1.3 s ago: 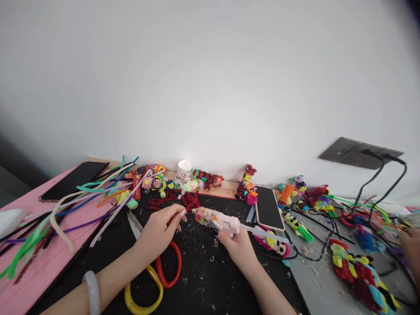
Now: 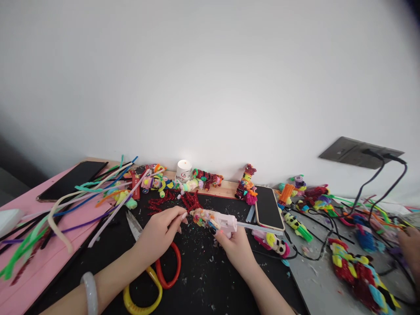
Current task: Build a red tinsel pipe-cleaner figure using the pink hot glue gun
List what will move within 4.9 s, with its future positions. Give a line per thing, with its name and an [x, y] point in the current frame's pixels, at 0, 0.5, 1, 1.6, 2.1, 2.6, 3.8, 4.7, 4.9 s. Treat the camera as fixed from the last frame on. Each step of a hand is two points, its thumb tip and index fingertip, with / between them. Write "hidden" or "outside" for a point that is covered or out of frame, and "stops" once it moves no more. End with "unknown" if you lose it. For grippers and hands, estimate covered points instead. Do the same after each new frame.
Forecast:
pink hot glue gun: [218, 221] [218, 220] [219, 219] [220, 218] [221, 218] [222, 217] [221, 212] stops
red tinsel pipe-cleaner figure piece: [190, 209] [189, 208] [188, 207] [188, 207] [188, 207] [188, 206] [204, 224] stops
left hand: [183, 215]/[188, 220] [183, 213]/[187, 218] [181, 213]/[185, 216] [180, 212]/[185, 215] [181, 211]/[184, 214] [181, 211]/[184, 214] [199, 227]/[201, 239] stops
right hand: [215, 230]/[210, 229] [216, 229]/[212, 230] [216, 227]/[212, 229] [218, 226]/[218, 235] [218, 225]/[216, 230] [218, 225]/[215, 224] [210, 233]/[205, 231] stops

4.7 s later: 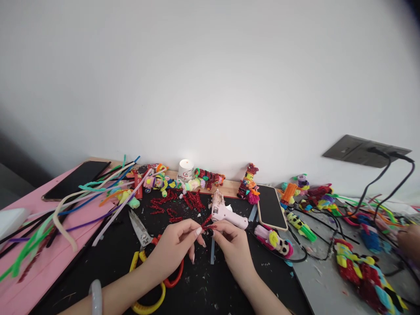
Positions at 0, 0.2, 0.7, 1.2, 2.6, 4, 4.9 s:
red tinsel pipe-cleaner figure piece: [207, 224] [207, 224] [208, 225] [203, 232] [201, 238] [203, 240] [205, 243]
left hand: [203, 229]/[202, 242] [203, 228]/[203, 241] [204, 231]/[204, 243] [198, 226]/[197, 241] [201, 228]/[196, 246] [201, 233]/[197, 246] [202, 241]/[200, 254]
right hand: [212, 230]/[208, 231] [212, 229]/[209, 233] [214, 229]/[212, 232] [209, 237]/[206, 241] [206, 241]/[206, 245] [207, 236]/[209, 245] [206, 242]/[208, 251]

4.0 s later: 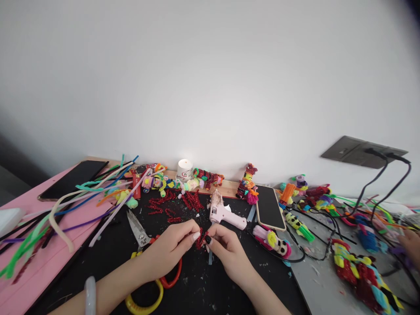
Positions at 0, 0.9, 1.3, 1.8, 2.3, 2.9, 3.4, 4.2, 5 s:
red tinsel pipe-cleaner figure piece: [201, 241] [204, 243] [204, 242] [204, 244] [204, 245] [205, 249] [204, 244] stops
left hand: [199, 233]/[195, 247] [200, 242]/[198, 255] [200, 240]/[198, 253] [197, 242]/[197, 254] [196, 243]/[198, 256] [196, 249]/[198, 259] [196, 240]/[198, 243] [199, 247]/[202, 244] [198, 245]/[201, 243]
right hand: [205, 237]/[207, 246] [205, 242]/[207, 251] [205, 243]/[207, 252] [205, 243]/[206, 251] [206, 245]/[206, 252] [205, 237]/[207, 258] [209, 233]/[213, 251] [211, 238]/[214, 254] [211, 236]/[214, 254]

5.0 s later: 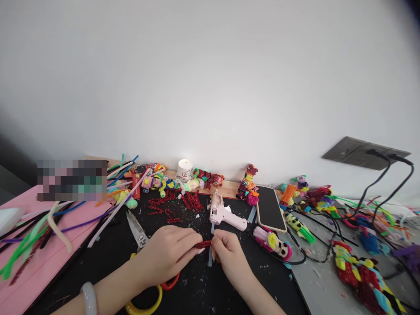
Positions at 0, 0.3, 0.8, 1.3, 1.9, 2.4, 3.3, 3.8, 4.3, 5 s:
left hand: [198, 246]/[201, 245] [199, 246]/[200, 248] [198, 246]/[198, 249] [198, 245]/[197, 249] [195, 238]/[195, 245] [194, 237]/[195, 244] [195, 237]/[195, 244] [194, 239]/[195, 246] [194, 243]/[191, 252] [194, 245]/[190, 256]
right hand: [211, 237]/[214, 255] [211, 237]/[215, 255] [211, 236]/[215, 255] [210, 234]/[213, 255] [213, 230]/[207, 233] [209, 242]/[203, 237] [208, 241]/[203, 239] [209, 243]/[204, 242] [207, 245]/[204, 245] [207, 249]/[205, 248]

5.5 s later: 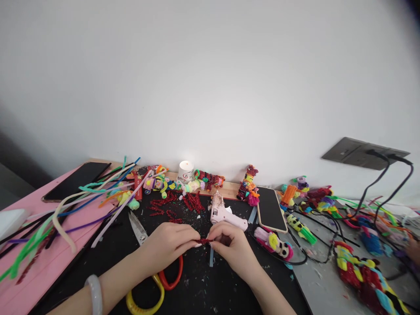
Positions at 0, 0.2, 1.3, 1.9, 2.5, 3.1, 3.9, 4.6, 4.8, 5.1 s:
left hand: [197, 242]/[199, 243] [198, 242]/[197, 247] [196, 241]/[192, 252] [195, 238]/[194, 244] [195, 238]/[194, 244] [195, 239]/[194, 245] stops

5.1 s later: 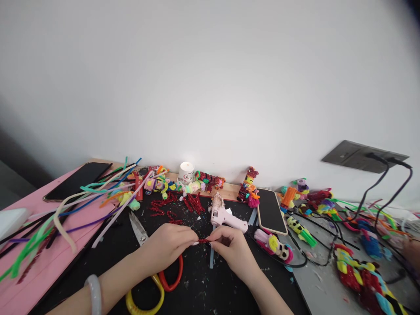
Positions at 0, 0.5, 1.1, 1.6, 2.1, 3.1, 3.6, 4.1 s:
red tinsel pipe-cleaner figure piece: [203, 242] [209, 230] [198, 242] [192, 253] [195, 250] [195, 256] stops
left hand: [195, 240]/[197, 247] [185, 216]/[187, 214] [180, 222]/[177, 223] [191, 236]/[194, 240] [190, 252]/[194, 250] [174, 204]/[173, 202] [174, 213]/[170, 215] [182, 212]/[183, 219]
right hand: [210, 243]/[207, 243] [214, 234]/[214, 235] [206, 245]/[204, 247] [204, 247]/[194, 244] [203, 249]/[197, 247] [220, 230]/[216, 238] [223, 227]/[221, 242] [233, 225]/[229, 216]

